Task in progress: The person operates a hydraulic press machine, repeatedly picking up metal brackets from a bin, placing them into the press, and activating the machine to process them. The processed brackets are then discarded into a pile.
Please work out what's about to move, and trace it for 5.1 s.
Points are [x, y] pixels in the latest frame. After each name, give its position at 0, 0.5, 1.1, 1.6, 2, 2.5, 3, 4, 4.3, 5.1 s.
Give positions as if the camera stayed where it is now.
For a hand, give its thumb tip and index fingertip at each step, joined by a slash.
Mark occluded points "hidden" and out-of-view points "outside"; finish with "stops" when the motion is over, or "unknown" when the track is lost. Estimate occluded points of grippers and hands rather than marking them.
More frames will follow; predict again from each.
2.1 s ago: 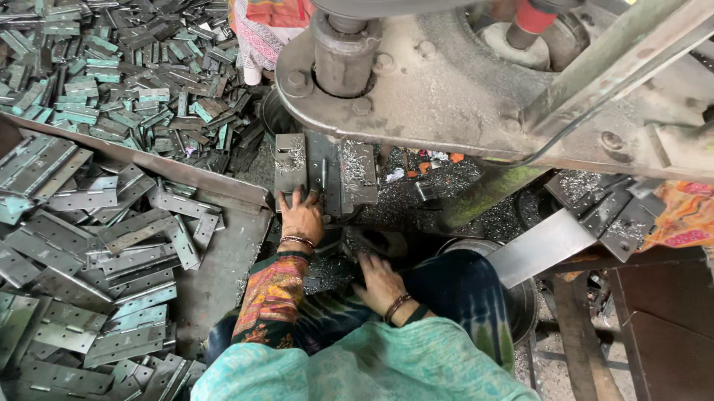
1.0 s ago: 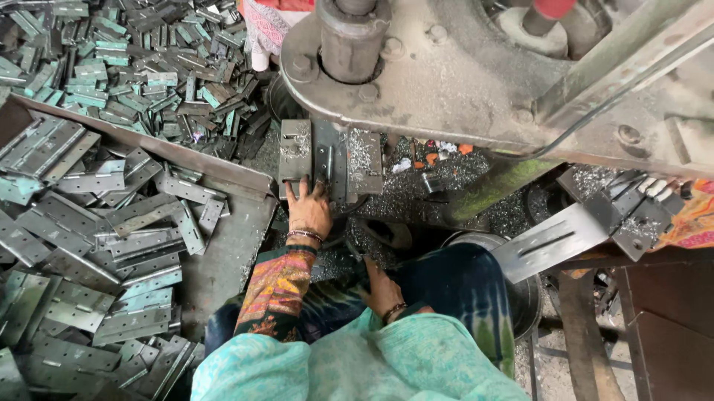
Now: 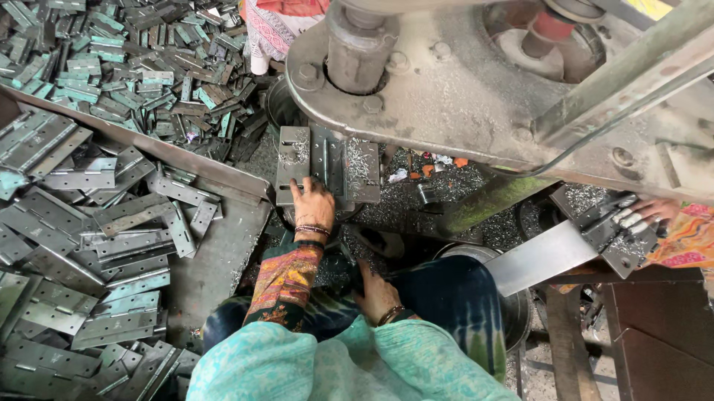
dark steel hinge: [326, 163] [326, 165] [331, 162] [337, 156] [333, 147] [327, 144] [330, 150] stops
left hand: [326, 200]/[322, 197] [327, 207]/[324, 205] [330, 194]/[326, 193] [330, 180]/[330, 175] [330, 187]/[326, 177] [337, 189]/[326, 172] [180, 304]/[168, 297] [141, 326]/[122, 322] [159, 307]/[131, 313] [196, 293]/[189, 283]

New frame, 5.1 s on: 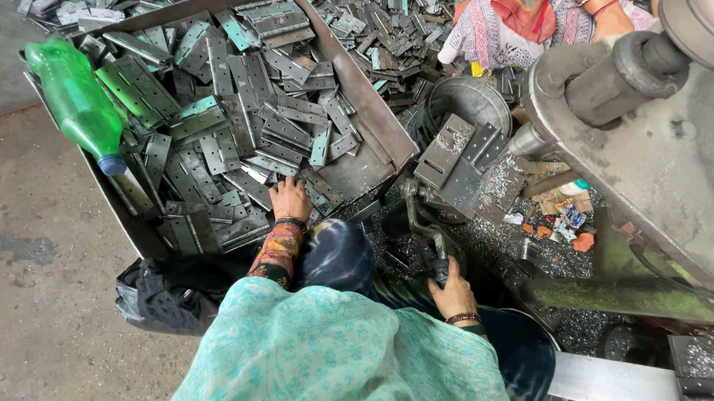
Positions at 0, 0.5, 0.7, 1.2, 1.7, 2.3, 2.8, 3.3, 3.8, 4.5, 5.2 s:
metal crank lever with black grip: [432, 233] [432, 232] [431, 233] [432, 233] [430, 239] [431, 238] [427, 246] [427, 243] [418, 251] [424, 245] [428, 236]
teal-tinted steel hinge: hidden [288, 188] [296, 184] [347, 159] [446, 192] [457, 170] [460, 169] [461, 163] [462, 166] [470, 152] [444, 184]
left hand: [303, 194]/[303, 184] [292, 202]/[309, 196] [303, 200]/[308, 196] [337, 159]/[344, 150] [439, 177]/[443, 159] [431, 201]/[433, 191] [438, 193]/[438, 188] [445, 182]/[441, 180] [442, 187]/[444, 181] [454, 173]/[451, 162] [422, 208]/[421, 200]
right hand: [429, 280]/[450, 254] [430, 278]/[451, 252] [430, 279]/[451, 253] [428, 281]/[452, 255] [420, 278]/[444, 252] [418, 278]/[443, 252] [418, 277]/[444, 253] [414, 280]/[439, 256] [404, 281]/[430, 262] [409, 280]/[434, 260] [418, 273]/[440, 251]

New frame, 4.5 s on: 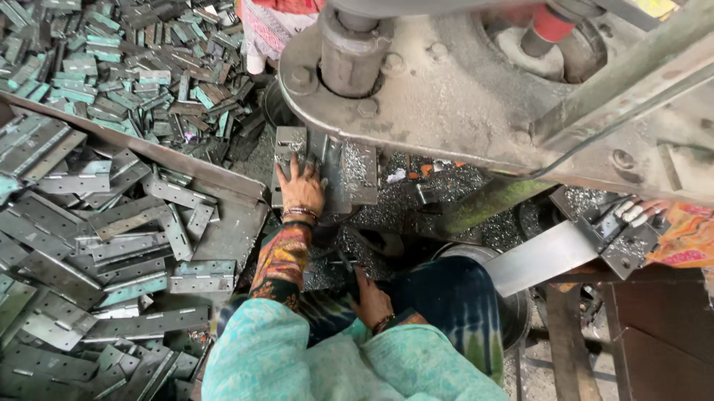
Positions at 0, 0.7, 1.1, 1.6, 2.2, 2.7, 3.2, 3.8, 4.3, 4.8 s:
teal-tinted steel hinge: [325, 154] [321, 206] [308, 219] [334, 211] [324, 191] [326, 175] [323, 171] [326, 160] [323, 161] [321, 156]
left hand: [324, 182]/[315, 171] [314, 238]/[310, 229] [306, 225]/[300, 216] [298, 207]/[289, 187] [316, 218]/[317, 205] [318, 205]/[317, 197] [319, 197]/[317, 194] [324, 194]/[320, 183] [324, 185]/[318, 173] [322, 187]/[315, 183]
right hand: [350, 302]/[360, 269] [350, 298]/[356, 263] [347, 271]/[356, 242] [359, 230]/[360, 214] [354, 305]/[362, 268] [354, 296]/[364, 260] [356, 301]/[363, 260] [353, 298]/[362, 260] [348, 298]/[356, 264] [353, 302]/[361, 264]

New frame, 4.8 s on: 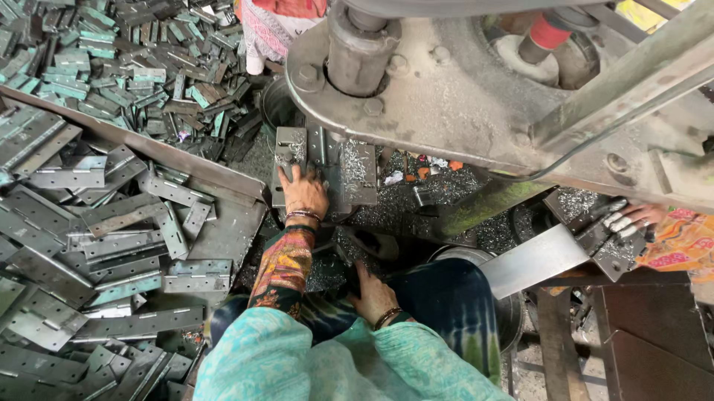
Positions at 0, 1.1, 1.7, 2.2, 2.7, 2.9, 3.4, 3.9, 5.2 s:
metal crank lever with black grip: [343, 255] [343, 252] [346, 258] [345, 241] [330, 244] [330, 246] [333, 249] [332, 253] [348, 261]
grey steel hinge with greenish leaf: [199, 275] [199, 275] [199, 275] [199, 275] [202, 271] [210, 263] [205, 274] [267, 191] [329, 171]
left hand: [324, 182]/[317, 178] [330, 179]/[319, 162] [331, 180]/[322, 165] [288, 189]/[282, 168] [203, 287]/[200, 264] [211, 273]/[222, 247] [216, 276]/[211, 250] [276, 196]/[257, 166] [323, 209]/[321, 194]

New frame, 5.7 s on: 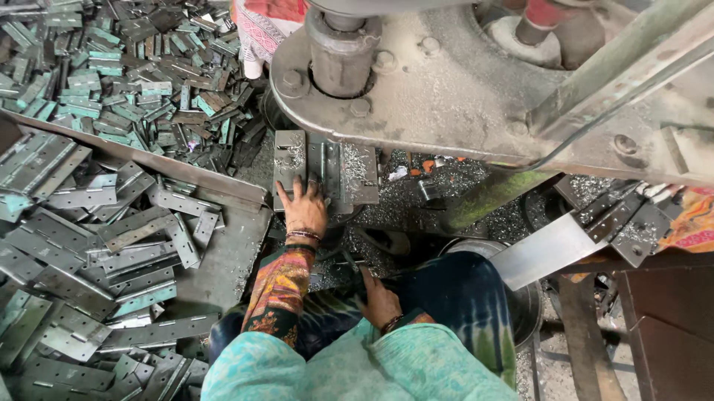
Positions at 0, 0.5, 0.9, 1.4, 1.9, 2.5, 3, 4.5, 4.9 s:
metal crank lever with black grip: [349, 261] [346, 252] [348, 251] [349, 254] [339, 248] [339, 250] [342, 246] [350, 248] [350, 247]
grey steel hinge with greenish leaf: [324, 167] [323, 155] [324, 156] [324, 150] [310, 172] [316, 206] [352, 197] [323, 161] [324, 158]
left hand: [320, 196]/[317, 185] [316, 185]/[318, 175] [318, 189]/[317, 179] [322, 177]/[313, 171] [313, 212]/[307, 209] [309, 215]/[305, 204] [307, 196]/[297, 174] [323, 187]/[319, 182] [320, 185]/[318, 178]
right hand: [354, 296]/[362, 261] [357, 295]/[362, 255] [357, 291]/[364, 250] [352, 294]/[362, 262] [349, 289]/[355, 253] [346, 278]/[357, 245] [371, 215]/[378, 196] [361, 289]/[367, 249] [361, 285]/[366, 247]

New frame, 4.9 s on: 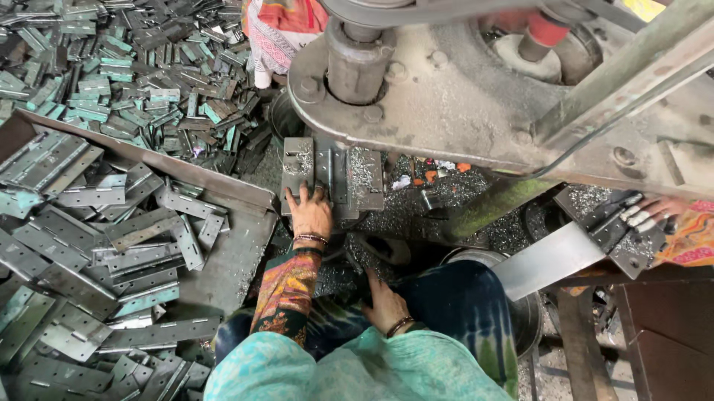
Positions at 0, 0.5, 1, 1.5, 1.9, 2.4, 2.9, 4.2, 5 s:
metal crank lever with black grip: [353, 261] [354, 262] [354, 265] [345, 252] [338, 250] [340, 254] [341, 258] [350, 267] [347, 268]
grey steel hinge with greenish leaf: [330, 173] [332, 162] [332, 157] [327, 148] [327, 148] [327, 148] [327, 148] hidden hidden
grey steel hinge: [191, 330] [191, 330] [191, 330] [191, 330] [189, 336] [179, 313] [192, 291] [327, 193] [327, 181]
left hand: [325, 199]/[324, 192] [328, 192]/[328, 189] [329, 188]/[325, 181] [290, 221]/[284, 204] [179, 340]/[183, 314] [190, 316]/[181, 297] [180, 292]/[173, 271] [320, 222]/[320, 212] [324, 217]/[319, 201]

